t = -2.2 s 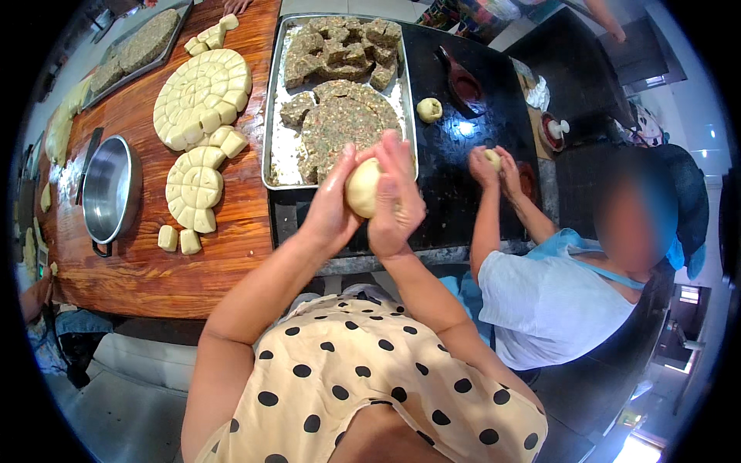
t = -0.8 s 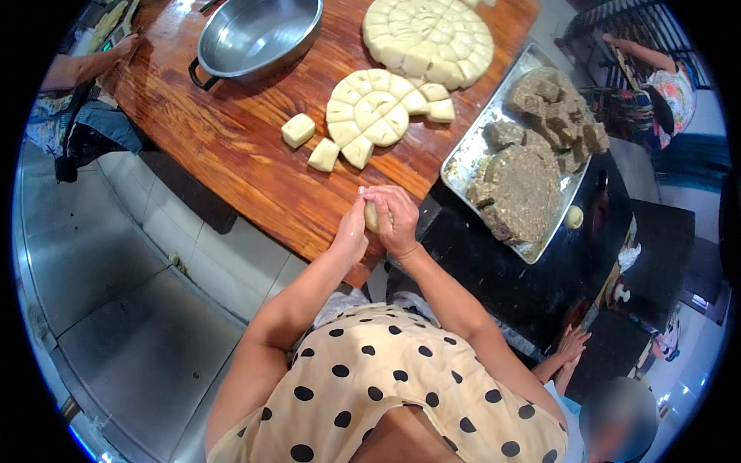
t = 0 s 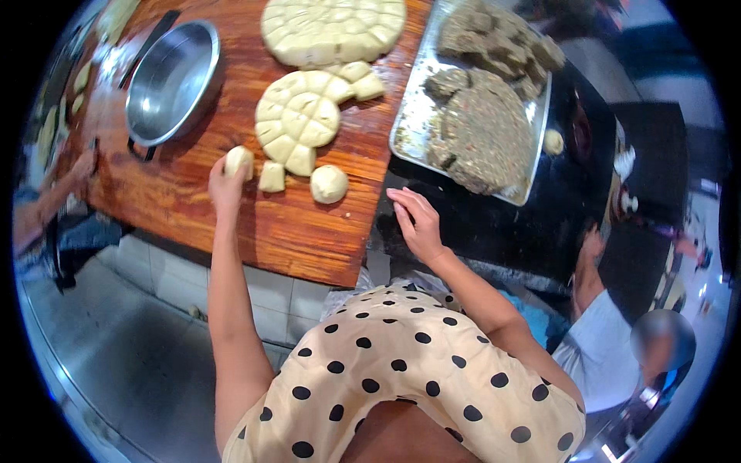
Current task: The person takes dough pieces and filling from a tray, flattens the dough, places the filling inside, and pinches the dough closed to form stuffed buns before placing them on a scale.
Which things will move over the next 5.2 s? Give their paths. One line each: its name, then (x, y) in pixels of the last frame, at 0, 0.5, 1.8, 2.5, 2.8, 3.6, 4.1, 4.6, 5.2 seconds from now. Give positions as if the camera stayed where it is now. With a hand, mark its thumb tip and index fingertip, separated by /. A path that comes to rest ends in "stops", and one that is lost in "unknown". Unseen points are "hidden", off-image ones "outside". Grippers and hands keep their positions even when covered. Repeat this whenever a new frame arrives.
pale dough piece / bun wrapper: (239, 163) (505, 248) (491, 220) (490, 234) (488, 233) (424, 222) (407, 202) (416, 136) (491, 144)
brown chunk of nut filling: (446, 82) (446, 82) (446, 82) (446, 82) (446, 82) (446, 82) (432, 94) (444, 102) (488, 149)
left hand: (247, 165)/(231, 154) (486, 250)/(503, 234) (446, 251)/(444, 246) (471, 255)/(488, 223) (473, 244)/(485, 219) (414, 220)/(427, 204) (401, 196)/(410, 189) (389, 115)/(413, 111) (485, 125)/(485, 120)
right hand: (398, 205)/(394, 195) (517, 245)/(515, 238) (489, 209)/(511, 207) (495, 236)/(509, 232) (490, 238)/(498, 238) (445, 87)/(439, 78) (438, 90)/(432, 86) (430, 122)/(440, 82) (527, 144)/(500, 123)

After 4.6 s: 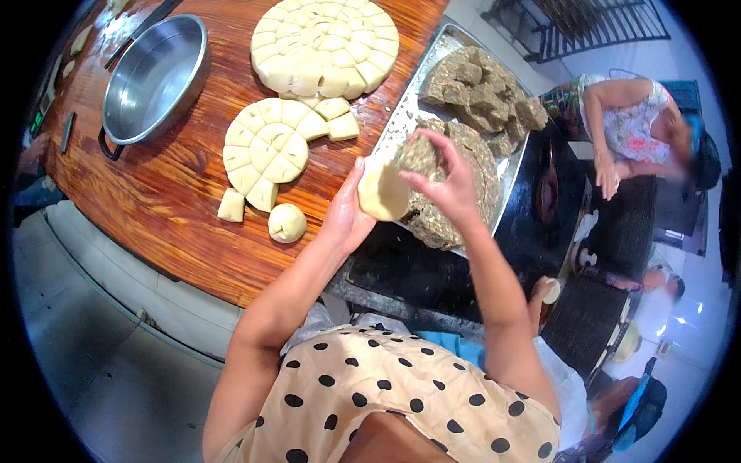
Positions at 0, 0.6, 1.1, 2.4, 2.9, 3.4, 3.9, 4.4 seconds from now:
pale dough piece / bun wrapper: (383, 189) (456, 206) (479, 210) (465, 225) (456, 231) (451, 226) (450, 233) (452, 252)
brown chunk of nut filling: (419, 157) (456, 211) hidden (468, 224) (458, 228) (455, 231) (452, 233) (456, 256)
left hand: (360, 163)/(385, 161) (456, 187)/(457, 179) (487, 206)/(483, 195) (472, 178)/(467, 194) (464, 197)/(463, 209) (454, 196)/(458, 202) (469, 194)/(461, 211) (465, 246)/(458, 216)
right hand: (401, 176)/(419, 135) (495, 209)/(472, 183) (503, 213)/(499, 197) (497, 213)/(485, 202) (491, 220)/(483, 199) (480, 221)/(479, 202) (423, 250)/(488, 208) (419, 258)/(494, 227)

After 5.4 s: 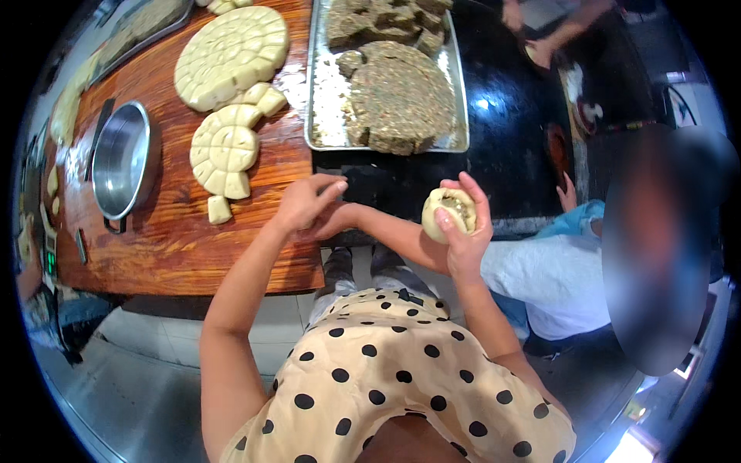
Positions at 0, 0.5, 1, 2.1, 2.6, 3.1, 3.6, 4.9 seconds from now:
pale dough piece / bun wrapper: (448, 214) (422, 220) (376, 211) (356, 287) (307, 290) (284, 291) (256, 260) (358, 218)
brown chunk of nut filling: (455, 210) (425, 216) (381, 211) hidden hidden hidden hidden hidden
left hand: (334, 184)/(333, 169) (362, 179)/(383, 161) (341, 176)/(377, 147) (332, 240)/(349, 231) (283, 254)/(308, 246) (269, 247)/(293, 236) (212, 236)/(262, 221) (307, 222)/(297, 206)
right hand: (436, 213)/(460, 178) (405, 229)/(425, 180) (350, 235)/(377, 155) (343, 294)/(335, 270) (304, 270)/(292, 262) (262, 294)/(257, 274) (271, 266)/(263, 250) (363, 191)/(350, 193)

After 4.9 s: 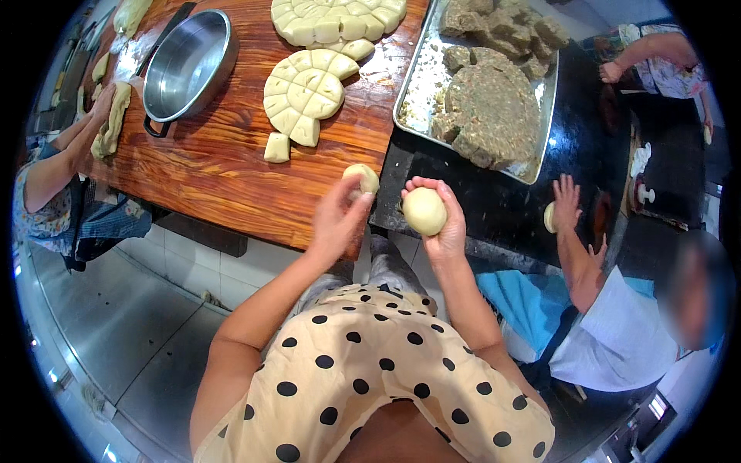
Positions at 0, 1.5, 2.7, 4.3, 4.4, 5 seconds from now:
round stuffed dough bun: (361, 179) (150, 328) (78, 248) (59, 140) stops
pale dough piece / bun wrapper: (425, 211) (158, 305) (83, 224) (65, 124) stops
left hand: (374, 196)/(366, 175) (137, 326)/(134, 313) (71, 244)/(73, 235) (77, 190)/(79, 189) (82, 205)/(83, 205) (81, 170)/(82, 159)
right hand: (440, 187)/(426, 183) (138, 292)/(141, 307) (74, 212)/(74, 218) (79, 197)/(82, 194) (79, 204)/(82, 201) (74, 209)/(77, 204)

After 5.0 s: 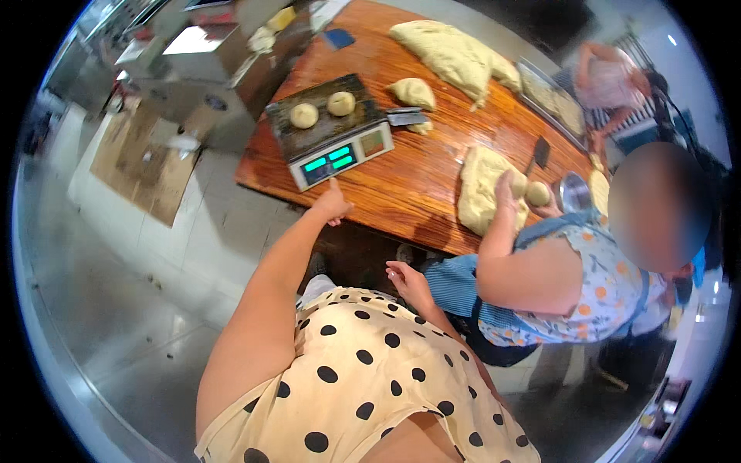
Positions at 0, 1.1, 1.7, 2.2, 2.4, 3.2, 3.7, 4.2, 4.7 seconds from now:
round stuffed dough bun: (303, 116) (303, 116) (303, 116) (303, 116) (303, 116) (303, 116) (303, 116) (306, 116) (310, 200)
pale dough piece / bun wrapper: (340, 103) (340, 103) (340, 103) (340, 103) (340, 103) (340, 103) (340, 103) (338, 109) (362, 262)
left hand: (350, 206)/(333, 186) (334, 196)/(313, 177) (344, 206)/(328, 193) (344, 210)/(323, 187) (351, 209)/(331, 198) (326, 205)/(321, 206) (317, 145)/(320, 106) (305, 139)/(315, 117) (304, 177)/(320, 198)
right hand: (390, 273)/(388, 265) (397, 253)/(393, 246) (405, 253)/(401, 248) (404, 254)/(400, 249) (405, 258)/(400, 253) (399, 264)/(396, 258) (354, 133)/(368, 99) (333, 122)/(333, 105) (386, 247)/(356, 246)

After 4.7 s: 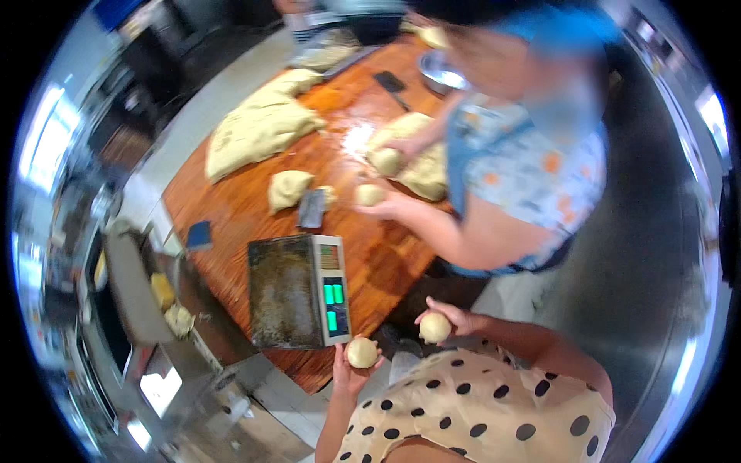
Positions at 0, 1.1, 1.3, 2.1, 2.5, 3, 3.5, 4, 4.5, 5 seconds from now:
round stuffed dough bun: (362, 352) (594, 267) (595, 252) (611, 131) (589, 101) (550, 65) (536, 38) (527, 30) (519, 24) (520, 26)
pale dough piece / bun wrapper: (434, 328) (611, 277) (616, 253) (620, 122) (591, 91) (567, 64) (546, 37) (536, 34) (528, 32) (530, 28)
left hand: (336, 343)/(360, 336) (583, 261)/(585, 265) (589, 248)/(590, 260) (604, 129)/(603, 141) (579, 99)/(576, 106) (536, 66)/(529, 63) (536, 48)/(523, 45) (526, 34)/(519, 35) (523, 35)/(519, 30) (509, 78)/(503, 73)
right hand: (430, 300)/(417, 324) (602, 272)/(594, 273) (607, 249)/(597, 254) (606, 128)/(602, 128) (577, 98)/(574, 99) (555, 74)/(545, 78) (537, 51)/(528, 54) (533, 39)/(530, 40) (531, 39)/(530, 38) (528, 65)/(525, 66)

